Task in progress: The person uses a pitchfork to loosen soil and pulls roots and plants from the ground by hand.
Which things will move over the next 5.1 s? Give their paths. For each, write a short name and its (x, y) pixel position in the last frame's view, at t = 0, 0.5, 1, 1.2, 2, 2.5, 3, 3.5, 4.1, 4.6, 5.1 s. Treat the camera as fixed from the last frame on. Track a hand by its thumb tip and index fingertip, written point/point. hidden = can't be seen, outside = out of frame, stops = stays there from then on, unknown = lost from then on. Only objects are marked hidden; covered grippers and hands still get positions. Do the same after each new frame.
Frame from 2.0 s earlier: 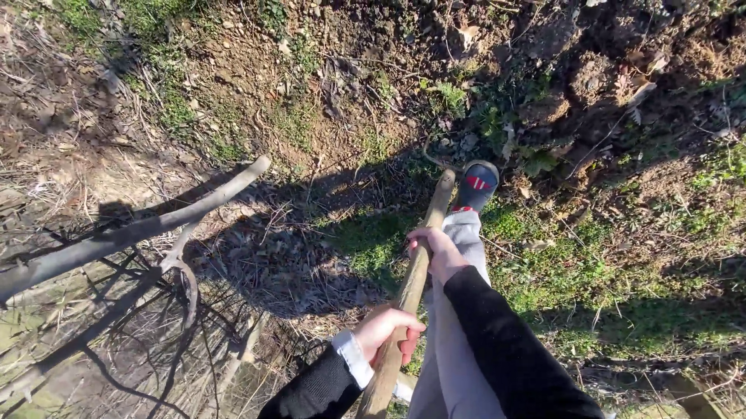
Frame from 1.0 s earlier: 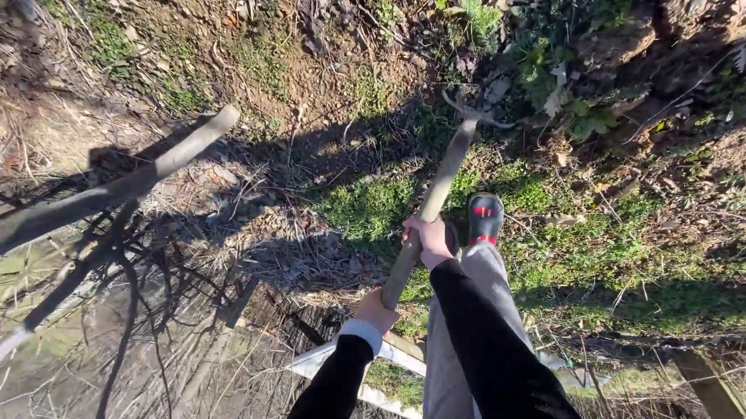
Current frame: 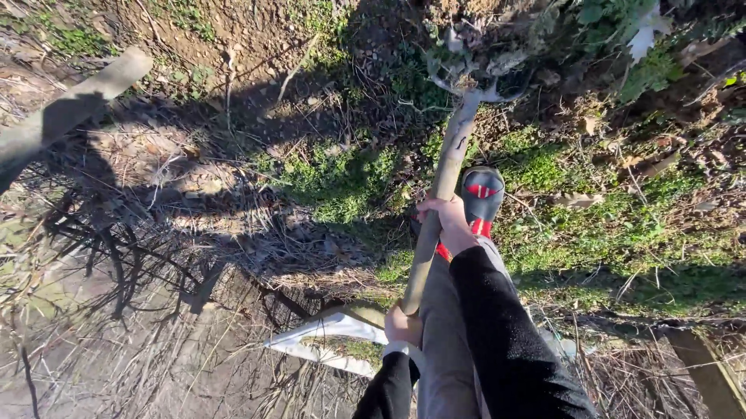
wooden-handled pitchfork: (445, 180) (420, 198) (404, 204) (385, 241) (317, 281) (286, 230) (337, 151) (376, 120) (401, 121) (330, 88) (321, 126)
left hand: (407, 316)/(408, 306) (362, 380)/(342, 357) outside/(345, 408) outside outside outside (310, 301)/(303, 270) (356, 293)/(343, 276) (394, 271)/(385, 260) (380, 290)/(355, 275) (373, 334)/(350, 314)
right hand: (417, 211)/(428, 209) (433, 312)/(404, 294) (368, 263)/(381, 275) (351, 259)/(368, 251) (309, 166)/(320, 166) (301, 111)/(319, 119) (316, 129)/(326, 133) (342, 158)/(353, 157) (372, 165)/(379, 168) (307, 175)/(316, 177) (287, 232)/(302, 239)

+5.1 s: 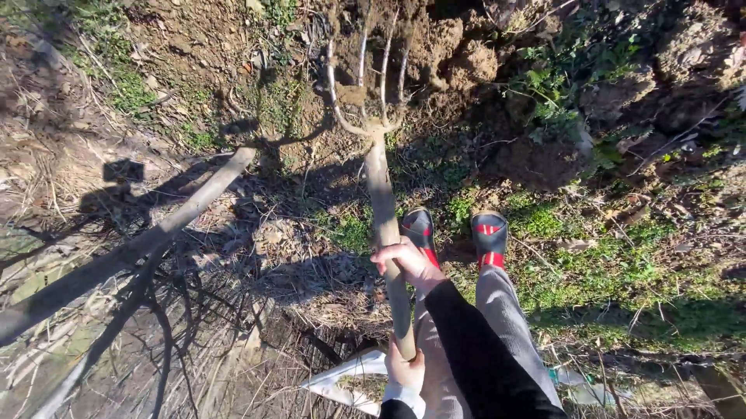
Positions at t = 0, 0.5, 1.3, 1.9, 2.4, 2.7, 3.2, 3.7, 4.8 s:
wooden-handled pitchfork: (381, 192) (429, 223) (417, 257) (405, 253) (431, 276) (457, 293) (442, 283) (473, 244) (449, 247)
orange carrot with green top: hidden hidden hidden hidden hidden hidden hidden (531, 80) (564, 108)
left hand: (416, 347)/(397, 330) (411, 413)/(401, 380) (404, 417)/(392, 395) (378, 392)/(368, 382) unknown
right hand: (374, 260)/(382, 264) (409, 270)/(414, 273) (507, 223)/(524, 208) (574, 230)/(571, 192) (441, 278)/(443, 278) (466, 252)/(469, 256) (462, 238)/(457, 244) (526, 106)/(530, 96) (582, 112)/(587, 115)

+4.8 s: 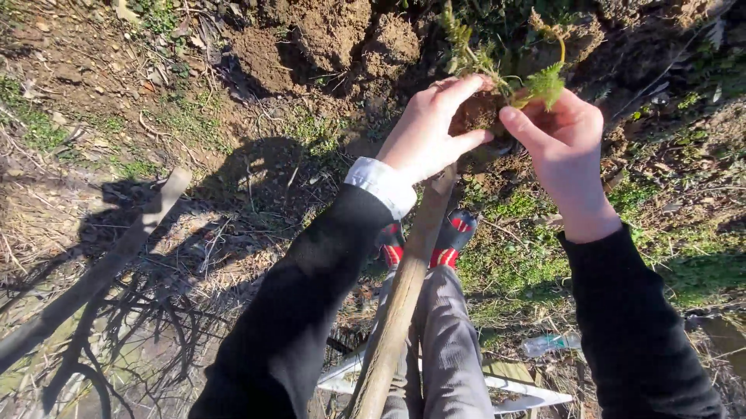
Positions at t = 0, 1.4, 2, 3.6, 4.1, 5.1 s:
orange carrot with green top: (484, 107) (517, 116) (595, 175) outside outside outside
left hand: (488, 138)/(491, 84) (480, 141)/(467, 122) (418, 190)/(401, 148) outside outside outside
right hand: (504, 110)/(510, 114) (541, 95)/(545, 102) (507, 196)/(508, 189) outside outside outside

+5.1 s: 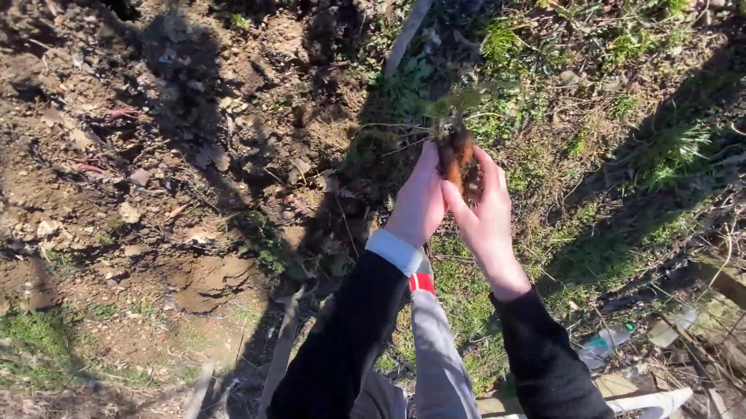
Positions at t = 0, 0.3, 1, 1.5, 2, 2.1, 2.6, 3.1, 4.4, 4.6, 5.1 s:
orange carrot with green top: (455, 157) (537, 136) (594, 102) (567, 114) hidden hidden hidden hidden hidden hidden hidden
small carrot plant with soil-covered roots: hidden hidden hidden hidden hidden hidden (351, 239) (355, 245) (344, 252) (330, 257) (340, 235)
leafy plant with pale muddy root: hidden hidden hidden hidden hidden hidden hidden hidden (298, 266) (296, 267) (281, 256)
left hand: (438, 148)/(463, 138) (521, 127)/(504, 134) (484, 165)/(496, 175) (456, 215)/(460, 206) (298, 282)/(298, 275) (274, 292)/(275, 285) (294, 303)/(298, 299) (297, 298)/(303, 292) (292, 274)/(294, 275) (294, 278)/(291, 279) (278, 268)/(277, 262)
right hand: (446, 184)/(478, 148) (510, 151)/(534, 126) (579, 123)/(618, 95) (482, 180)/(488, 179) (346, 274)/(350, 264) (330, 270)/(341, 263) (338, 247)/(352, 250) (347, 254)/(356, 270) (342, 257)/(341, 263) (334, 265)/(339, 275) (345, 247)/(342, 253)

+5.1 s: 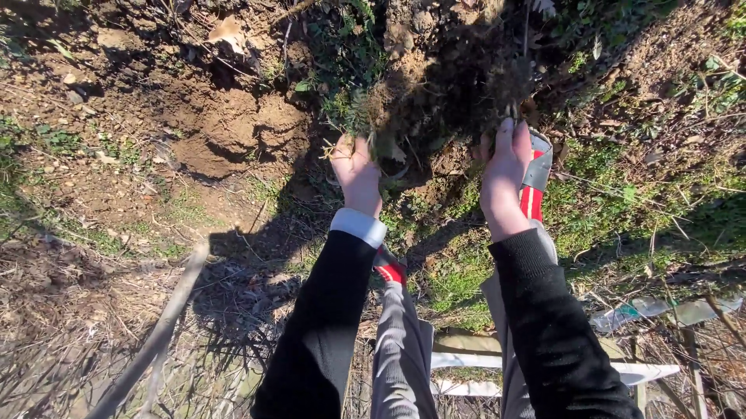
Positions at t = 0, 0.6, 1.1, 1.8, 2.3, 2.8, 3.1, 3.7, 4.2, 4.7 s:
small carrot plant with soil-covered roots: (507, 99) (432, 140) (547, 102) (407, 138) (430, 137) (436, 136) (446, 140) (422, 141) (458, 140) (512, 128)
leafy plant with pale muddy root: (367, 122) (382, 125) (317, 119) (377, 144) (401, 142) (408, 148) (420, 152) (393, 145) (397, 141) (430, 134)
left hand: (361, 140)/(356, 131) (394, 150)/(385, 132) (325, 121)/(307, 120) (411, 154)/(371, 136) (430, 171)/(416, 152) (442, 175)/(424, 153) (447, 168)/(437, 148) (415, 164)/(393, 153) (421, 192)/(412, 164) (434, 201)/(435, 177)
right hand: (508, 122)/(495, 131) (412, 167)/(417, 154) (529, 113)/(510, 109) (411, 192)/(411, 168) (407, 156)/(431, 131) (434, 138)/(440, 129) (448, 130)/(457, 127) (482, 104)/(480, 106) (485, 141)/(456, 120) (466, 152)/(487, 118)

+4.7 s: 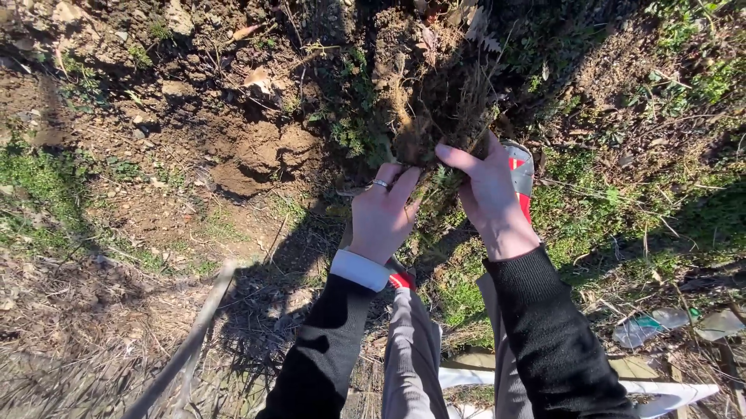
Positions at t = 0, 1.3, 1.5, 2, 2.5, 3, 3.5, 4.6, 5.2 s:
small carrot plant with soil-covered roots: (466, 128) (445, 133) (444, 136) (457, 136) (445, 145) (506, 110) (682, 61) (679, 75) outside
leafy plant with pale muddy root: (411, 140) (422, 153) (421, 154) (432, 161) (424, 155) (444, 114) (607, 53) outside outside
left hand: (419, 192)/(417, 172) (457, 168)/(442, 156) (453, 174)/(443, 171) (468, 177)/(446, 167) (442, 174)/(434, 176) (469, 170)/(470, 141) (608, 121)/(612, 92) (583, 70)/(516, 11) (654, 50)/(666, 47)
right hand: (432, 147)/(450, 124) (439, 154)/(442, 130) (448, 154)/(446, 159) (453, 136)/(462, 127) (465, 126)/(484, 94) (511, 136)/(499, 112) (672, 74)/(650, 61) outside/(678, 64) outside

